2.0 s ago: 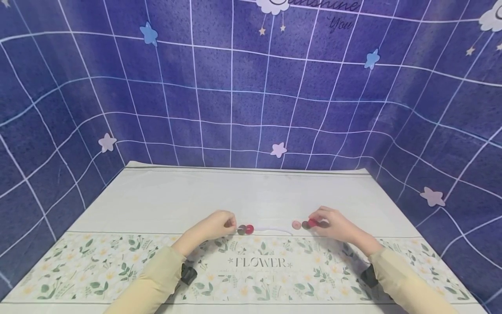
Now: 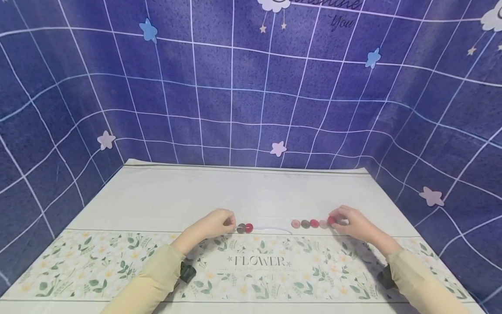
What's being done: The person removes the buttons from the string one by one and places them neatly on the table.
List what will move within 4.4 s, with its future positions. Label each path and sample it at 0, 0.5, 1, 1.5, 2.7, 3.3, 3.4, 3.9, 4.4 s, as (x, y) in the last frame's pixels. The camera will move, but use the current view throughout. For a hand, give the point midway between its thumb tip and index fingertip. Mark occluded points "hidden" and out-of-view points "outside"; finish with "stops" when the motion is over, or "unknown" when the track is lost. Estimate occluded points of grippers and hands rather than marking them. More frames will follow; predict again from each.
right hand: (326, 221) (330, 221) (332, 222) (334, 222) (334, 224) (327, 216) (323, 216) (308, 216) (297, 215)

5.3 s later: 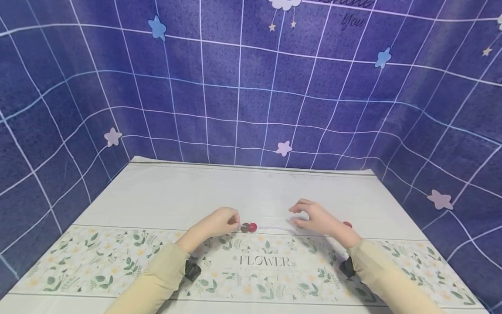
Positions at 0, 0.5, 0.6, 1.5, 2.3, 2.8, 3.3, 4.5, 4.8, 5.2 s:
thin white string: (268, 228) (268, 228) (268, 228) (266, 228) (259, 228) hidden hidden hidden hidden (233, 228)
left hand: (234, 225) (234, 226) (234, 226) (234, 226) (234, 227) (234, 226) (235, 227) (235, 228) (231, 228) (224, 229)
right hand: (285, 215) (279, 216) (278, 217) (266, 219) (256, 221) (250, 224) (248, 227) (245, 229) (241, 229) (238, 231)

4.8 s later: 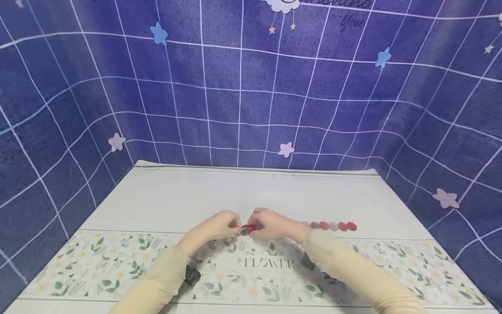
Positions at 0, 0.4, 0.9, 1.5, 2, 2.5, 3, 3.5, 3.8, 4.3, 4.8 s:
red button: (251, 229) (249, 230) (250, 230) (253, 229) (256, 229) (259, 229) (262, 229) (266, 229) (267, 228) stops
thin white string: hidden (237, 230) (244, 230) (246, 230) (247, 229) (249, 229) (251, 229) (252, 229) stops
left hand: (234, 230) (227, 231) stops
right hand: (244, 231) (241, 232) (243, 232) (247, 231) (249, 231) (252, 231) (255, 231) (258, 231) (260, 231) (262, 230) (264, 231)

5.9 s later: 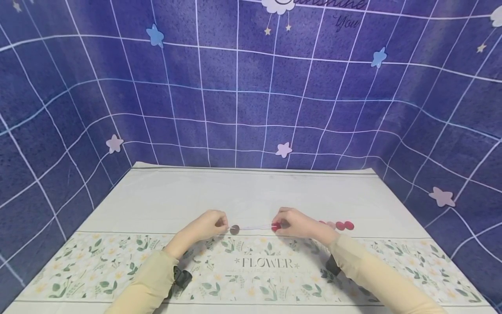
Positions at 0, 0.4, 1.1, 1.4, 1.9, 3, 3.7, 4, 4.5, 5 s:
red button: (276, 227) (279, 226) (283, 225) (283, 225) (286, 224) (292, 224) (293, 224) (293, 225) hidden hidden
right hand: (269, 229) (271, 229) (275, 227) (276, 227) (278, 227) (285, 226) (286, 226) (286, 225) (282, 220) (276, 218)

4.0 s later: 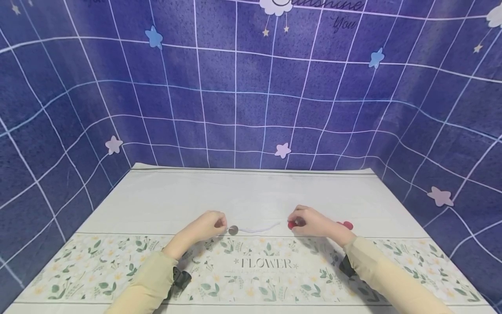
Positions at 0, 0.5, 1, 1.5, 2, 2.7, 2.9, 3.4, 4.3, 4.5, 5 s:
thin white string: (256, 230) (256, 231) (256, 230) (255, 231) (254, 232) (250, 232) (249, 232) (244, 232) hidden hidden hidden
right hand: (285, 225) (281, 220) (275, 218) (268, 217) (258, 219) (248, 222) (246, 223) (240, 223) (229, 227) (227, 228) (225, 232)

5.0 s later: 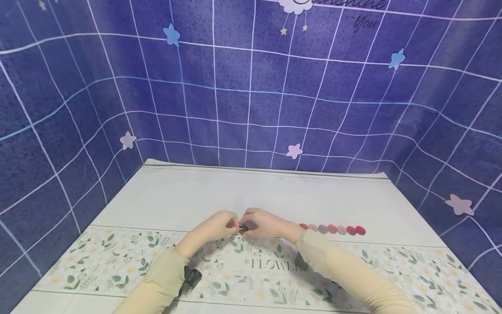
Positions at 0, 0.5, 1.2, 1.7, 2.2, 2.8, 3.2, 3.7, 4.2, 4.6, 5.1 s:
dark brown button: (243, 229) (244, 229) (244, 230) (240, 230) (240, 230) (244, 230) (247, 230) (251, 230) (255, 230) (259, 230) (262, 229)
thin white string: hidden hidden hidden hidden (236, 230) (238, 229) (239, 229) (241, 230) (243, 229) stops
right hand: (236, 231) (235, 232) (235, 233) (232, 232) (234, 232) (237, 231) (240, 231) (244, 232) (248, 230) (251, 230) (254, 231)

